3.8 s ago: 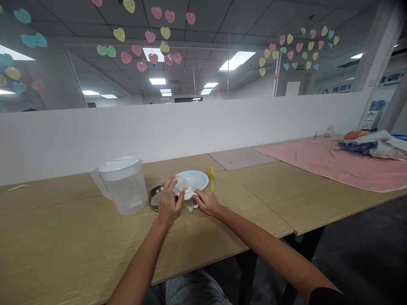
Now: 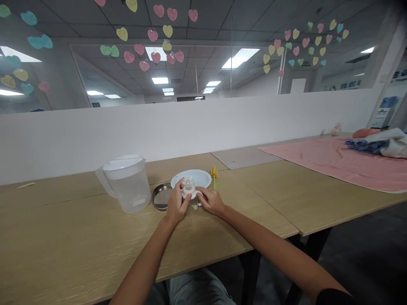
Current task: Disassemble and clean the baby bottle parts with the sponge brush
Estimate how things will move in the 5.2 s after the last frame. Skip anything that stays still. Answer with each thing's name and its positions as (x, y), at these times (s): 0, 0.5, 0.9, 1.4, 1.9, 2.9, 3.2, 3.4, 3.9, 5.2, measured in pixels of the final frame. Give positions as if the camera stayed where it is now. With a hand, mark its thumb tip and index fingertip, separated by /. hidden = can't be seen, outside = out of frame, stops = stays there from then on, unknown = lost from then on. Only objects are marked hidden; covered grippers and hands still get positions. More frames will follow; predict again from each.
white bottle collar with nipple: (189, 188) (189, 188) (189, 189) (189, 189) (193, 190) (195, 190) stops
clear dome bottle cap: (188, 182) (189, 182) (189, 182) (189, 183) (193, 183) (195, 184) stops
left hand: (190, 194)/(184, 179) (190, 195)/(185, 180) (190, 195)/(185, 180) (190, 195)/(185, 180) (199, 201)/(187, 178) (201, 202)/(191, 180) (202, 203)/(194, 180) (203, 202)/(197, 181) (203, 202)/(194, 179) (197, 199)/(190, 179)
right hand: (198, 194)/(194, 190) (198, 194)/(194, 188) (198, 194)/(194, 188) (198, 194)/(195, 188) (200, 192)/(199, 182) (197, 193)/(199, 193) (200, 188)/(202, 193) (201, 187)/(203, 193) (202, 186)/(202, 192) (197, 194)/(196, 186)

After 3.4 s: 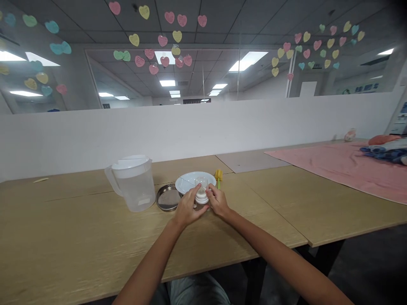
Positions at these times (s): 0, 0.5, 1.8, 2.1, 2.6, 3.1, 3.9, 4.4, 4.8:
right hand: (205, 190)/(207, 196) (206, 188)/(206, 195) (201, 197)/(200, 188) (201, 196)/(205, 177) (202, 195)/(204, 178) stops

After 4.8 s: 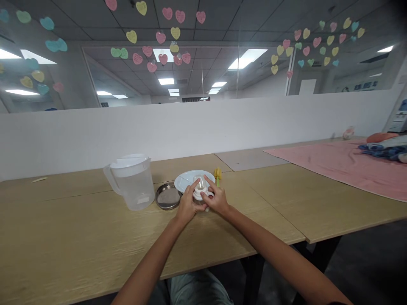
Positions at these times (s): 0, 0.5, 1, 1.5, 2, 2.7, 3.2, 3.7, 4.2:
right hand: (203, 193)/(204, 176) (202, 193)/(203, 177) (201, 193)/(203, 177) (202, 193)/(204, 176) (202, 192)/(205, 176) (202, 194)/(205, 177) (201, 192)/(204, 176) (201, 192)/(204, 176) (201, 193)/(200, 185)

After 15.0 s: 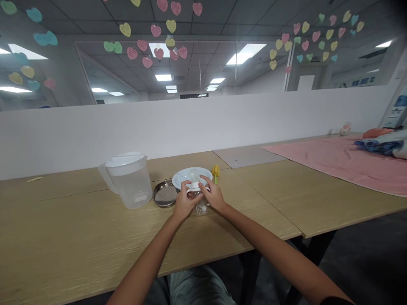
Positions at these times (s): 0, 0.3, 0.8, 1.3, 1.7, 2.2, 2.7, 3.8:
white bottle collar with nipple: (195, 184) (195, 183) (196, 184) (197, 185) (198, 185) (196, 184) (197, 184) (216, 171)
clear dome bottle cap: (195, 175) (196, 175) (197, 178) (200, 179) (212, 176) (213, 176) hidden hidden
right hand: (200, 184)/(199, 177) (200, 184)/(200, 173) (198, 187)/(197, 182) (200, 186)/(202, 187) (211, 178)/(209, 170) (210, 179)/(213, 166) (207, 183)/(206, 172) (215, 178)/(217, 169)

